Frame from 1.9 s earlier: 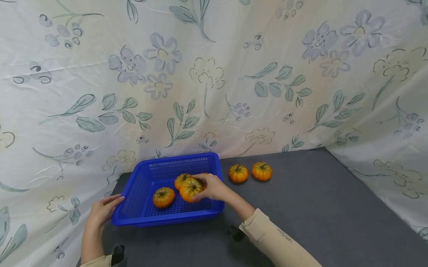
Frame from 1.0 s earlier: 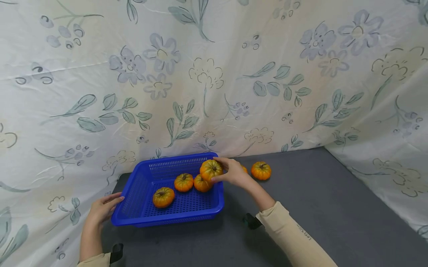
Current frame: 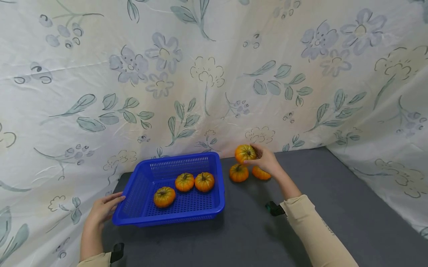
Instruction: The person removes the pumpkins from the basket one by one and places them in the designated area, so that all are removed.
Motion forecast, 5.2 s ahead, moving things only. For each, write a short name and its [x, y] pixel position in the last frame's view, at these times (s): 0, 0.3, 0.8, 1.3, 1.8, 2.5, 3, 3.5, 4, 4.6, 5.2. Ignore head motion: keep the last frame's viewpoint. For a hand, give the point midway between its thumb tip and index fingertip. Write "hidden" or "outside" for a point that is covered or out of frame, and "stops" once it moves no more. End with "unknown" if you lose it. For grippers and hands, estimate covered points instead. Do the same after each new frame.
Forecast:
small orange pumpkin: [245, 154] [256, 153] [270, 155] [279, 159] [282, 166] [284, 168] stops
right hand: [249, 153] [260, 151] [275, 153] [284, 158] [287, 165] [289, 167] [288, 165] [281, 156] [270, 152] [249, 152] [231, 154]

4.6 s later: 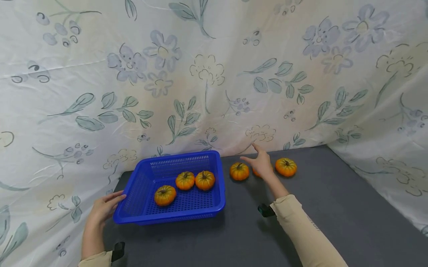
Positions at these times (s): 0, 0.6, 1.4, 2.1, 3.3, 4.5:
small orange pumpkin: [205, 180] [205, 180] [205, 180] [205, 180] [198, 188] [196, 191]
right hand: [249, 150] [232, 152] [210, 159] [199, 166] [195, 182] [196, 188]

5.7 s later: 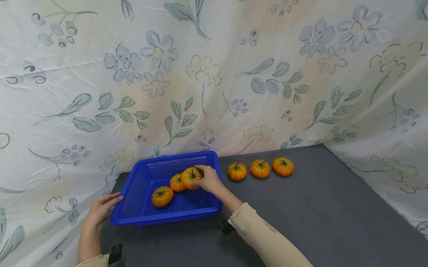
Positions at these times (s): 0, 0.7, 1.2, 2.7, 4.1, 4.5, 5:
small orange pumpkin: [192, 178] [201, 168] [218, 159] [274, 148] [304, 164] stops
right hand: [193, 175] [203, 164] [221, 156] [280, 145] [311, 162] [307, 159] [293, 148]

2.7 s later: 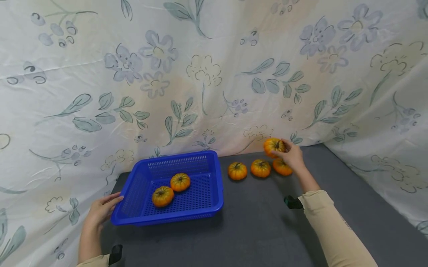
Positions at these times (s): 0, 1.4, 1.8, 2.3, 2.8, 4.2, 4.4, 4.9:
small orange pumpkin: [274, 148] [305, 164] stops
right hand: [280, 145] [312, 162] [308, 158] [293, 147] [269, 143] [203, 159] [194, 164] [173, 181]

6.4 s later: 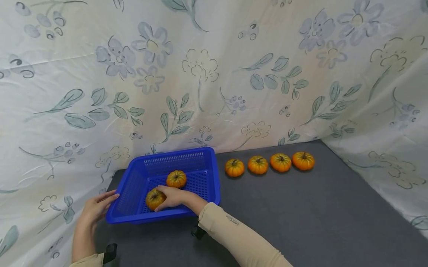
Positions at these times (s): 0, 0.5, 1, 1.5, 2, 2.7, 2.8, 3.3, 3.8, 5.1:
small orange pumpkin: [156, 200] [152, 206] [153, 206] [153, 206] [152, 203] [170, 192] [174, 188] [198, 174] [223, 170] [237, 186]
right hand: [155, 199] [157, 203] [155, 204] [155, 204] [155, 200] [176, 186] [180, 183] [205, 169] [232, 165] [213, 157]

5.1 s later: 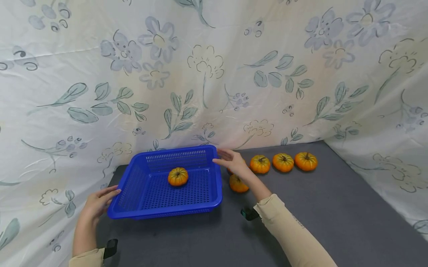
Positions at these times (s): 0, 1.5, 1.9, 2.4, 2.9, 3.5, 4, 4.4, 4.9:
small orange pumpkin: [178, 177] [178, 176] [177, 176] [167, 187] [162, 199] [160, 202] [162, 195] [172, 186] [182, 179]
right hand: [217, 154] [180, 173] [177, 177] [169, 186] [164, 195] [163, 201] [165, 192] [175, 184] [186, 176]

